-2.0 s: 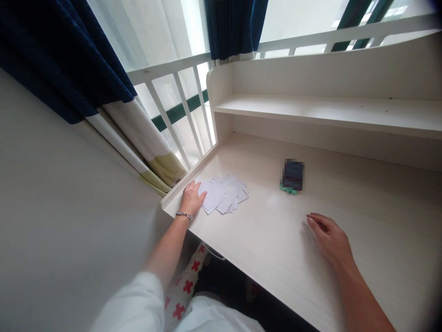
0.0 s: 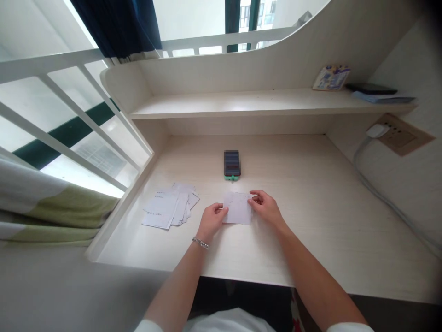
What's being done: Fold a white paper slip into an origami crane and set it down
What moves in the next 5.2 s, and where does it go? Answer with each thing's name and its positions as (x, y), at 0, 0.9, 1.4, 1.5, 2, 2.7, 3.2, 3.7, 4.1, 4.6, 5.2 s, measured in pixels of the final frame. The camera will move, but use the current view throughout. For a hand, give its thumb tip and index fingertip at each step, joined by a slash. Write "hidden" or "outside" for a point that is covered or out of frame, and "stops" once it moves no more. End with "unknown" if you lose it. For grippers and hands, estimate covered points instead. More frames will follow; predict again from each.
left hand: (229, 209)/(229, 209) (221, 200)/(222, 199) (226, 202)/(229, 199) (228, 200)/(230, 198) (234, 216)/(235, 207) (233, 210)/(235, 209) (232, 206)/(232, 210) (231, 200)/(230, 199) (231, 197)/(228, 197) (231, 197)/(227, 197) (230, 196)/(225, 194)
right hand: (250, 200)/(249, 194) (257, 199)/(253, 196) (253, 204)/(251, 199) (251, 205)/(250, 199) (249, 203)/(247, 199) (249, 211)/(241, 210) (248, 206)/(247, 204) (248, 201)/(247, 196) (248, 199)/(248, 194) stops

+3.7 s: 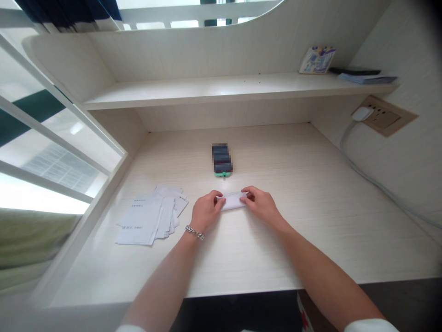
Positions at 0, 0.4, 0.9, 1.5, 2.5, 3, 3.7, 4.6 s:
left hand: (224, 200)/(223, 199) (224, 196)/(220, 196) (223, 196)/(219, 197) (223, 195)/(217, 194) (220, 201)/(218, 201) (217, 202)/(220, 202) (227, 201)/(221, 200) (233, 222)/(235, 209)
right hand: (243, 198)/(242, 193) (243, 196)/(243, 190) (243, 194)/(243, 190) (242, 195)/(245, 191) (243, 195)/(242, 192) (242, 195)/(236, 196) (241, 201)/(233, 202) (237, 220)/(230, 207)

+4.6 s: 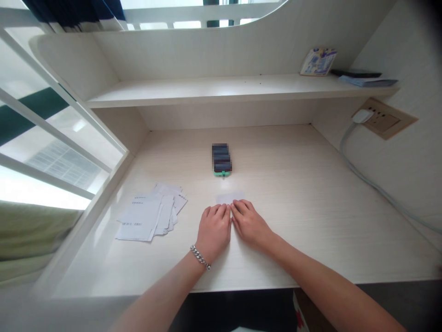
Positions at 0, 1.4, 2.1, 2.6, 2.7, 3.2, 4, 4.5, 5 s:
white paper slip: (230, 200) (230, 200) (231, 200) (233, 202) (233, 201) (234, 195) (235, 210) (236, 213) (233, 207)
left hand: (231, 221)/(234, 208) (229, 228)/(224, 209) (226, 205)/(221, 196) (225, 208)/(225, 200) (225, 208)/(225, 203) (232, 201)/(229, 199) (233, 196)/(234, 196) (235, 197)/(235, 198) (229, 192)/(228, 193)
right hand: (235, 218)/(229, 206) (231, 228)/(230, 210) (234, 223)/(229, 213) (243, 203)/(241, 194) (241, 200)/(241, 192) (240, 190)/(242, 180) (236, 193)/(234, 194) (237, 194)/(235, 195) (237, 192)/(238, 194)

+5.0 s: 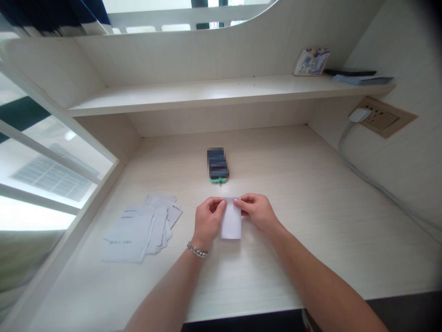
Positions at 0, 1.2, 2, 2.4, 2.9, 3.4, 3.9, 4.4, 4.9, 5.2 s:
white paper slip: (231, 219) (229, 212) (234, 204) (235, 204) (236, 204) (232, 200) (228, 196) (229, 192) (228, 204) (229, 210)
left hand: (226, 202)/(226, 203) (223, 198)/(222, 197) (231, 207)/(231, 208) (232, 206)/(232, 208) (233, 207)/(232, 209) (229, 203)/(227, 204) (225, 200)/(224, 202) (230, 204)/(228, 204) stops

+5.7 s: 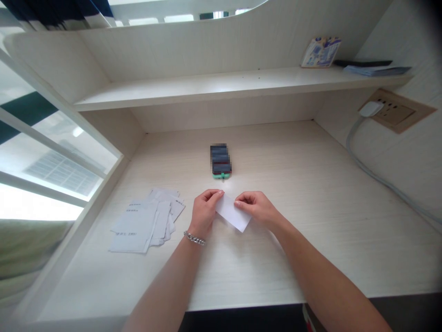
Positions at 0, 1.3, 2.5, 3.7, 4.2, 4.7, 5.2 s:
white paper slip: (233, 211) (230, 209) (234, 210) (235, 194) (229, 210) (228, 212) (226, 213)
left hand: (223, 192)/(223, 193) (226, 197)/(225, 198) (230, 204)/(230, 205) (232, 202)/(229, 203) (229, 203)/(230, 204) (227, 202)/(227, 200) (227, 203)/(227, 200)
right hand: (236, 205)/(235, 207) (247, 206)/(245, 209) (242, 196)/(239, 199) (247, 189)/(245, 186) (239, 202)/(238, 203) (241, 206)/(233, 200) (241, 205)/(235, 197)

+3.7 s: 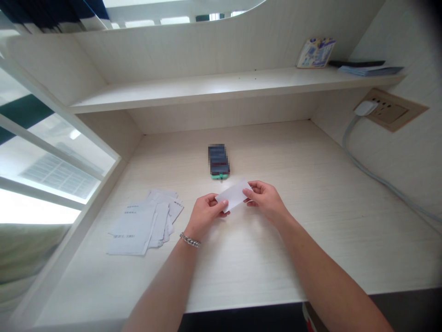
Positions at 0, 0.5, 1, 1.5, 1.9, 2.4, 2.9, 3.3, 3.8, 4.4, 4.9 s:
white paper slip: (233, 195) (227, 210) (226, 212) (224, 213) (222, 215) (220, 217) (224, 219) (225, 220) (224, 218) stops
right hand: (244, 189)/(243, 186) (237, 202)/(236, 203) (238, 206)/(231, 200) (239, 205)/(233, 197) (239, 207)/(232, 202) (239, 209)/(233, 205) (232, 212)/(229, 209) stops

